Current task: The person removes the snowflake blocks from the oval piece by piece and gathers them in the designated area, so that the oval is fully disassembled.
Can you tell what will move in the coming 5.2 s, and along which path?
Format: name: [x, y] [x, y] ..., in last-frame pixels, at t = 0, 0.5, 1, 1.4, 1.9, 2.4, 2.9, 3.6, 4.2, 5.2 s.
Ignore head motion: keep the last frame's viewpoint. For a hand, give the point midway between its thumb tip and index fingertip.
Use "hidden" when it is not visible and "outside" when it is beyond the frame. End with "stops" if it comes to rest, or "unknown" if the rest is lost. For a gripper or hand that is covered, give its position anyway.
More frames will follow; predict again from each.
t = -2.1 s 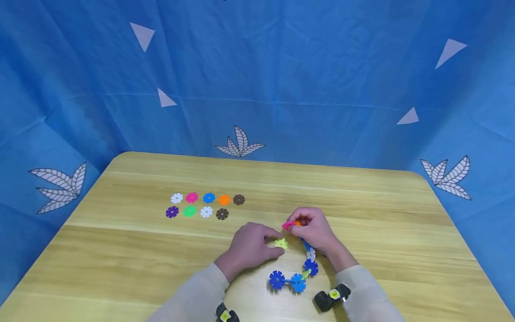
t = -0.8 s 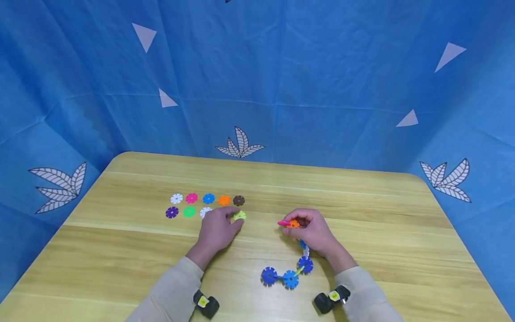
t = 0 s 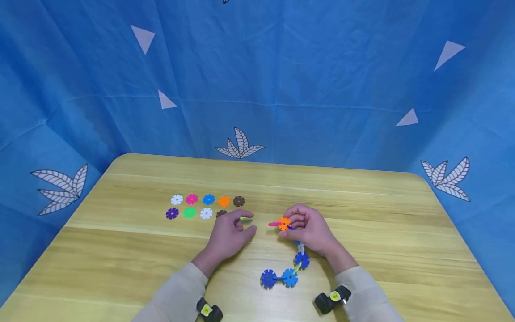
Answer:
pink snowflake block: [274, 224] [271, 228] [269, 227] [268, 227] [260, 222] [252, 222] [221, 220] [179, 223] [166, 231] [165, 229]
light blue snowflake block: [299, 242] [298, 244] [295, 244] [295, 244] [298, 240] [297, 243] [297, 243] [297, 244] [297, 244] [295, 230]
chain of snowflake blocks: [295, 272] [297, 273] [293, 275] [294, 273] [297, 269] [295, 272] [294, 273] [294, 272] [295, 272] [311, 264]
left hand: [257, 222] [269, 228] [272, 229] [271, 230] [264, 228] [254, 226] [224, 224] [184, 227] [167, 226] [171, 236]

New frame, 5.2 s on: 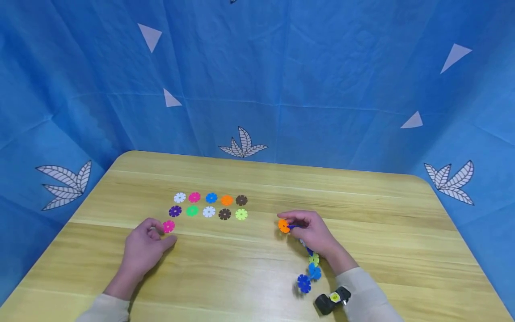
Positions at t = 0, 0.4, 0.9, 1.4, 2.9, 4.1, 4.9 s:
orange snowflake block: [284, 225] [279, 224] [276, 227] [277, 229] [267, 229] [233, 224] [197, 223]
left hand: [174, 234] [190, 238] [221, 239] [250, 233] [277, 231] [241, 224] [205, 223]
right hand: [285, 223] [287, 226] [285, 228] [285, 229] [289, 232] [287, 227] [286, 228]

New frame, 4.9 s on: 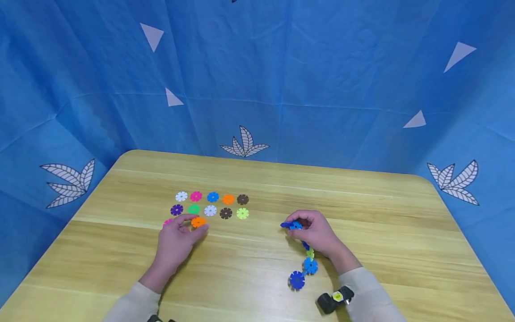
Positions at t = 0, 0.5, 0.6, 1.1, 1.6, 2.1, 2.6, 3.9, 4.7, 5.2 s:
orange snowflake block: [198, 222] [190, 224] stops
dark blue snowflake block: [286, 224] [286, 225] [286, 225] [286, 225] [283, 227] [281, 228] [276, 228] [272, 226] stops
light blue snowflake block: [296, 225] [295, 226] [296, 226] [296, 226] [293, 226] [291, 227] [286, 226] [282, 226] stops
chain of snowflake blocks: [311, 259] [310, 260] [310, 260] [310, 259] [311, 258] [309, 259] [305, 258] [299, 259] stops
left hand: [206, 222] [197, 223] [197, 224] [195, 224] [195, 223] [213, 229] [240, 234] [276, 228] stops

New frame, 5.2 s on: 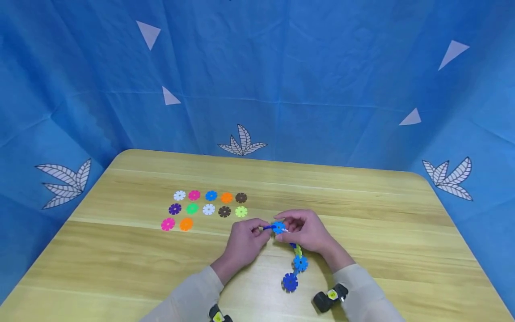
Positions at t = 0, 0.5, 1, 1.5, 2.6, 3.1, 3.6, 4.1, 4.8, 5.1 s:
dark blue snowflake block: [269, 227] [268, 228] [259, 227] [259, 227] [220, 223] [208, 223] stops
light blue snowflake block: [278, 227] [277, 227] [284, 220] [280, 223] [278, 223] [279, 223] [279, 223] [278, 221] [276, 217] [274, 222]
white snowflake block: [286, 231] [285, 229] [292, 223] [288, 225] [287, 224] [288, 225] [288, 224] stops
chain of snowflake blocks: [299, 257] [300, 256] [302, 251] [300, 251] [303, 250] [304, 250] [304, 250] [303, 248] [301, 245] [305, 247]
left hand: [274, 229] [273, 231] [266, 230] [262, 229] [224, 225] [213, 224] [208, 224] [209, 225] [217, 225] [229, 227]

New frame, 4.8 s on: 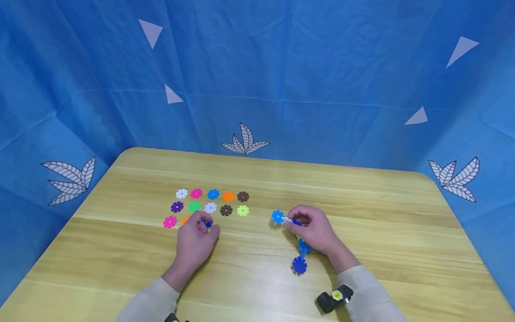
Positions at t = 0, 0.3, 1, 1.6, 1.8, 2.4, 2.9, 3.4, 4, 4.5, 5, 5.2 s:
light blue snowflake block: [278, 216] [276, 222] [275, 222] [276, 224] [275, 225] [274, 226] [267, 225] [258, 222] [236, 223] [221, 224] stops
left hand: [218, 224] [231, 226] [269, 225] [282, 224] [281, 225] [280, 227] [274, 226] [265, 223] [243, 225] [229, 225] stops

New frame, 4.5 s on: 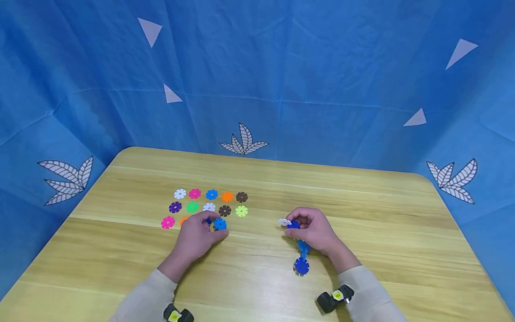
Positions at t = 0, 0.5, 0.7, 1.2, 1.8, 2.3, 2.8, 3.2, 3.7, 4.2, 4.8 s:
white snowflake block: [285, 222] [285, 222] [284, 222] [284, 222] [278, 222] [275, 228] [275, 229] [275, 225] [266, 221] [265, 224] [246, 226]
left hand: [228, 225] [228, 225] [228, 224] [225, 225] [236, 229] [257, 232] [273, 229] [278, 228] [272, 226] [267, 227] [249, 229]

